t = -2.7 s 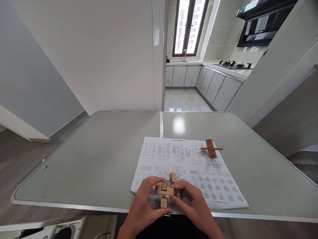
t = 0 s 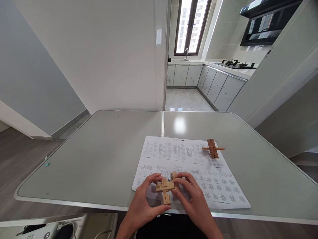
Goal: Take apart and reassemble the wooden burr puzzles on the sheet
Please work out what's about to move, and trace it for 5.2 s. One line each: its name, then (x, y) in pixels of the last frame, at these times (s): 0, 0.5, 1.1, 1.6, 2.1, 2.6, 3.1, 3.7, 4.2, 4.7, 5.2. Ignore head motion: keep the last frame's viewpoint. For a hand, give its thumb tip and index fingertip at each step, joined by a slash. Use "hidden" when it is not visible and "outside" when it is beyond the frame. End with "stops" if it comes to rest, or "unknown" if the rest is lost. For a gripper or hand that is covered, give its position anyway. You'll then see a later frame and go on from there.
light wooden burr puzzle: (165, 189) (160, 180) (159, 180) (162, 182) (162, 183) (163, 184) (165, 188) (167, 188) (167, 187) (168, 189) (169, 192)
light notched wooden block: (174, 177) (176, 182) (179, 182) (183, 184) (177, 188) (174, 187) (173, 188) (172, 189) (170, 190) hidden hidden
left hand: (165, 206)/(161, 176) (163, 190)/(154, 170) (162, 191)/(153, 170) (164, 194)/(156, 172) (164, 196)/(157, 172) (165, 197)/(160, 175) (167, 198)/(164, 179) (166, 195)/(169, 179) (169, 196)/(169, 180) (173, 204)/(164, 178) (174, 205)/(167, 179)
right hand: (175, 188)/(172, 184) (173, 187)/(173, 174) (180, 185)/(174, 178) (185, 181)/(177, 182) (181, 186)/(177, 187) (174, 190)/(177, 193) (173, 191)/(176, 195) (173, 193)/(176, 196) (173, 194)/(174, 198) (175, 187)/(171, 185) (177, 186)/(178, 198)

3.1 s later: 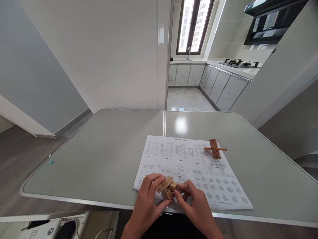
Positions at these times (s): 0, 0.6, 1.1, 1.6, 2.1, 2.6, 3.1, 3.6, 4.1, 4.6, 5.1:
light wooden burr puzzle: (167, 187) (169, 187) (169, 186) (170, 188) (171, 191) (191, 172) (221, 164) stops
left hand: (168, 197)/(166, 178) (168, 194)/(170, 178) (170, 195)/(171, 179) (174, 203)/(166, 177) (175, 204)/(169, 178) (168, 192)/(167, 174) (168, 189)/(169, 177) (169, 189)/(170, 179) (168, 188)/(171, 180) (169, 188)/(172, 183) (168, 187)/(172, 183)
right hand: (175, 190)/(178, 194) (174, 192)/(178, 195) (175, 194)/(176, 197) (177, 186)/(172, 184) (179, 185)/(180, 197) (199, 170)/(198, 183) (228, 164)/(227, 172) (213, 175)/(217, 188) (195, 179)/(198, 190) stops

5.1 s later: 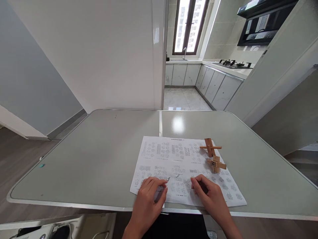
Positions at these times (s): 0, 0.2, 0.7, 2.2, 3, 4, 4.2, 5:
brown slotted wooden slat: (210, 147) (210, 147) (210, 147) (210, 147) (210, 144) (178, 172) (174, 181) (169, 194)
left hand: (164, 188)/(168, 184) (165, 188)/(168, 185) (165, 189)/(168, 184) (164, 189)/(168, 185) (165, 188)/(168, 186) (166, 192)/(161, 174) (170, 204)/(161, 172) (178, 217)/(170, 177)
right hand: (192, 179)/(194, 191) (192, 179)/(194, 191) (191, 179)/(194, 191) (192, 179)/(194, 190) (193, 155)/(209, 144) (189, 174)/(183, 178) (185, 180)/(180, 181) (179, 186)/(174, 189)

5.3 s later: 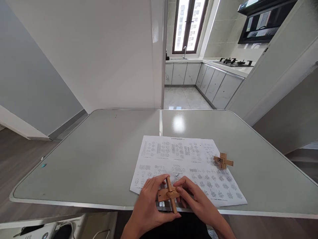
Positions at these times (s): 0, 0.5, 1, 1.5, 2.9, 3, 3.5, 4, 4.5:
brown slotted wooden slat: (169, 194) (169, 197) (174, 198) (186, 174) (171, 174) stops
brown notched wooden slat: (171, 195) (170, 189) (170, 188) (170, 191) stops
left hand: (178, 216)/(170, 177) (175, 214)/(168, 175) (174, 214)/(169, 176) (176, 212)/(167, 175) (176, 212)/(167, 174) (176, 212)/(167, 174) (176, 214)/(168, 175) (175, 211)/(168, 176) (176, 210)/(167, 175)
right hand: (179, 186)/(175, 191) (179, 188)/(176, 195) (185, 189)/(179, 192) (196, 174)/(189, 175) (180, 179)/(176, 176) (182, 182)/(177, 179) (176, 199)/(173, 197) (177, 201)/(173, 201) (178, 201)/(173, 200)

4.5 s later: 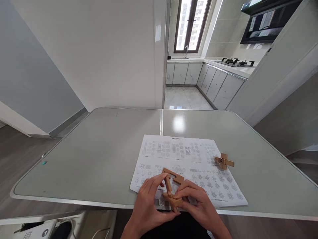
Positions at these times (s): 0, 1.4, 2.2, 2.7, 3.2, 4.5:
brown notched wooden slat: (170, 192) (172, 197) (164, 197) (162, 197) (169, 192) (176, 184)
brown wooden slat with hole: (172, 200) (186, 207) (179, 209) (178, 210) (198, 179) (183, 170)
left hand: (175, 209)/(167, 175) (166, 192)/(166, 189) (161, 190)/(161, 191) (160, 189)/(160, 191) (161, 183)/(161, 185) (164, 180)/(163, 176)
right hand: (178, 200)/(173, 200) (188, 191)/(184, 197) (181, 205)/(172, 203) (180, 205)/(170, 202) (197, 176)/(193, 177) (183, 170)/(180, 165)

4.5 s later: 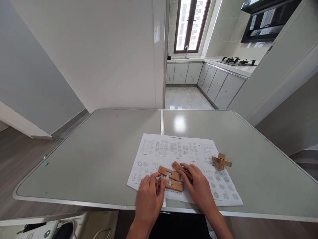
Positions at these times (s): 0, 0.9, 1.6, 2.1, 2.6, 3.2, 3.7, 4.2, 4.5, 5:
brown slotted wooden slat: (169, 173) (174, 177) (160, 155) (157, 155) (159, 157) (159, 157) (159, 157) (159, 157) (159, 157) (159, 149)
brown notched wooden slat: (172, 185) (177, 187) (161, 160) (159, 161) (161, 162) (161, 162) (161, 162) (161, 162) (161, 162) (161, 154)
brown wooden slat with hole: (182, 171) (177, 169) (159, 150) (157, 149) (157, 151) (157, 151) (157, 151) (157, 151) (157, 151) (157, 144)
left hand: (163, 180)/(162, 177) (177, 189)/(178, 172) (163, 161)/(160, 148) (159, 163)/(152, 147) (153, 176)/(145, 158) (160, 173)/(151, 156) (163, 175)/(151, 157) (155, 176)/(153, 164) (164, 184)/(167, 176) (166, 174)/(168, 163)
right hand: (182, 171)/(179, 166) (185, 173)/(177, 163) (188, 171)/(182, 160) (186, 171)/(180, 162) (190, 171)/(184, 163) (188, 172)/(183, 164) (189, 171)/(184, 164) (203, 166)/(211, 154) (209, 161)/(218, 152) (208, 163)/(211, 157)

